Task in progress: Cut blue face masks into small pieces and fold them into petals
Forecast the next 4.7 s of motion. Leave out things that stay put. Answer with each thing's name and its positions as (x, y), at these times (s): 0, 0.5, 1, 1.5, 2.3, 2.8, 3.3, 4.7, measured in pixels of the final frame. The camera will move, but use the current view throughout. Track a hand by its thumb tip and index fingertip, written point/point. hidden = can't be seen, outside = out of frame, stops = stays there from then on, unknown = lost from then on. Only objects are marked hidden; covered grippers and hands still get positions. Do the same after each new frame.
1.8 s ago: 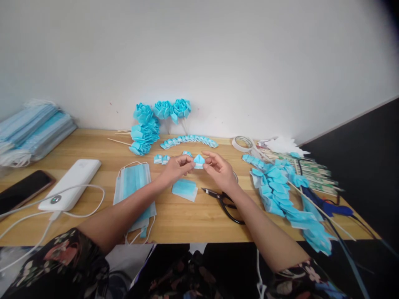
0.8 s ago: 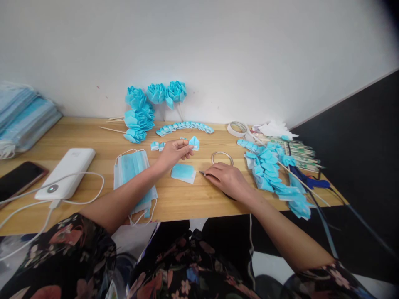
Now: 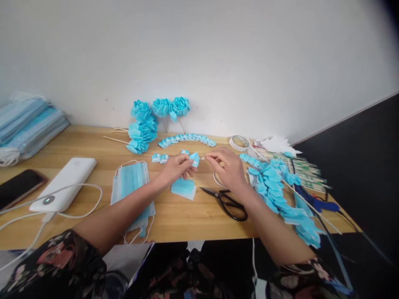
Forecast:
right hand: (208, 156)/(205, 159) (203, 159)/(198, 160) (203, 159)/(198, 160) (201, 160)/(197, 161) (200, 160)/(194, 160) (198, 165)/(192, 156) (201, 159)/(195, 149) (202, 154)/(197, 149)

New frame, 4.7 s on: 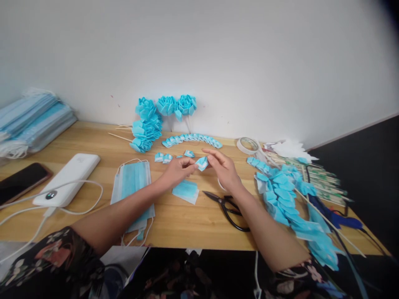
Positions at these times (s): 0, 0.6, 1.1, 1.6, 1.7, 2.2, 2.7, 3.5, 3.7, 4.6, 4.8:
folded blue mask petal: (202, 164) (203, 164) (200, 157) (201, 163) (201, 162) (186, 145) hidden hidden hidden hidden hidden
blue and white rectangular mask piece: (185, 191) (185, 191) (185, 191) (185, 191) (185, 191) (185, 191) (185, 191) (185, 191) (186, 180) (196, 173) (189, 157)
left hand: (200, 165)/(194, 172) (199, 166)/(193, 173) (199, 162)/(195, 166) (198, 164)/(195, 168) (197, 161)/(194, 166) (180, 143)/(178, 149) (174, 149)/(175, 153) (197, 171)/(198, 175) (194, 207)/(195, 209) (186, 165)/(192, 167) (185, 157)/(186, 163)
right hand: (207, 157)/(202, 151) (211, 155)/(205, 148) (202, 163)/(200, 150) (203, 161)/(201, 150) (203, 161)/(201, 150) (212, 154)/(209, 146) (209, 157)/(205, 149) (196, 181)/(194, 183) (198, 180)/(197, 182) (204, 164)/(204, 170) (210, 152)/(203, 146)

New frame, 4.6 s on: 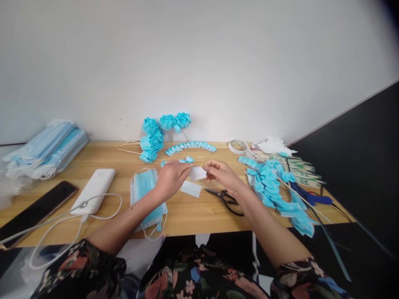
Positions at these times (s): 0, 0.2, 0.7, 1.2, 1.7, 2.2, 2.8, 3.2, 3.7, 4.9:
blue and white rectangular mask piece: (198, 174) (191, 162) (190, 161) (189, 165) (191, 165) (194, 157) (193, 166) (192, 156) (187, 162) (188, 165)
left hand: (190, 168)/(194, 170) (188, 162)/(189, 167) (188, 159)/(187, 167) (188, 161)/(188, 167) (192, 159)/(193, 161) (198, 154)/(199, 154) (198, 166)/(197, 169) (187, 154)/(193, 157) (187, 162)/(188, 160) (189, 165)/(189, 160)
right hand: (203, 167)/(204, 171) (207, 157)/(200, 152) (195, 160)/(196, 164) (195, 165)/(196, 169) (198, 163)/(197, 167) (207, 172)/(199, 160) (204, 168)/(197, 158) (202, 158)/(198, 158) (196, 165)/(193, 166) (196, 166)/(195, 168)

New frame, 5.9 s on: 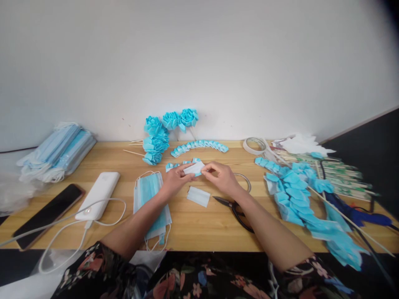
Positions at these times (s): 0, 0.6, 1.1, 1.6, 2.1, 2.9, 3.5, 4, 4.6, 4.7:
blue and white rectangular mask piece: (195, 169) (196, 170) (198, 168) (199, 165) (194, 172) (188, 179) hidden hidden hidden hidden
black scissors: (236, 210) (236, 210) (236, 210) (236, 210) (236, 210) (236, 209) (284, 195) (257, 183) (253, 181) (255, 180)
thin white tape roll: (240, 183) (240, 183) (240, 183) (240, 183) (240, 183) (238, 185) (247, 183) (234, 187) (232, 189) (233, 185)
left hand: (197, 175)/(195, 164) (197, 176)/(195, 165) (194, 172)/(193, 162) (199, 174)/(199, 172) (195, 171)/(193, 180) (231, 190)/(230, 192) (231, 187)/(223, 193) (219, 192)/(224, 198) (216, 188)/(209, 204) (216, 184)/(218, 197)
right hand: (204, 172)/(203, 174) (199, 177)/(197, 159) (202, 173)/(197, 165) (202, 173)/(199, 165) (229, 157)/(224, 148) (250, 218)/(242, 206) (269, 197)/(273, 182) (257, 180)/(245, 167) (252, 181)/(238, 168) (253, 179)/(240, 166)

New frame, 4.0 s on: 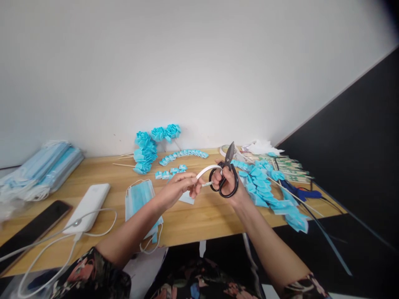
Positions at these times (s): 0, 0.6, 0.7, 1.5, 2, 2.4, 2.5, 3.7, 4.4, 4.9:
black scissors: (226, 172) (222, 171) (223, 170) (223, 169) (231, 177) (214, 204) (213, 203) (209, 197) (209, 194) (211, 194)
thin white tape roll: (209, 175) (207, 177) (208, 174) (207, 175) (194, 167) (196, 170) (197, 171) (197, 175) (196, 171) (197, 171)
left hand: (198, 179)/(202, 185) (196, 177)/(192, 191) (196, 174)/(198, 184) (197, 174)/(195, 184) (185, 172)/(190, 177) (187, 179)/(191, 179) (189, 181)/(192, 180) (192, 179)/(190, 188) (189, 178)/(189, 189) (191, 181)/(193, 188)
right hand: (223, 167)/(217, 162) (219, 168)/(212, 163) (220, 167)/(213, 162) (218, 167)/(214, 162) (231, 181)/(220, 170) (217, 207)/(195, 204) (213, 204)/(193, 202) (200, 205)/(189, 204) (207, 191)/(198, 203) (208, 190)/(194, 198)

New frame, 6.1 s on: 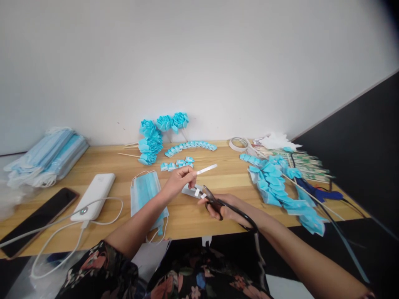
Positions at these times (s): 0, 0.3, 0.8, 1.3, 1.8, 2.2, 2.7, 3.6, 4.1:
black scissors: (221, 206) (224, 202) (219, 199) (219, 197) (219, 197) (222, 195) (220, 205) (225, 200) (223, 200)
left hand: (198, 172)/(193, 181) (198, 175)/(197, 184) (203, 182)/(201, 185) (202, 185)/(202, 187) (203, 184)/(204, 188) (204, 183)/(203, 189) (196, 171)/(194, 184) (199, 173)/(200, 177) (199, 175)/(201, 175)
right hand: (217, 209)/(198, 203) (225, 200)/(204, 200) (219, 198)/(200, 202) (217, 193)/(201, 200) (216, 191)/(199, 198) (218, 190)/(203, 197) (215, 214)/(198, 206) (223, 194)/(207, 198) (222, 196)/(205, 201)

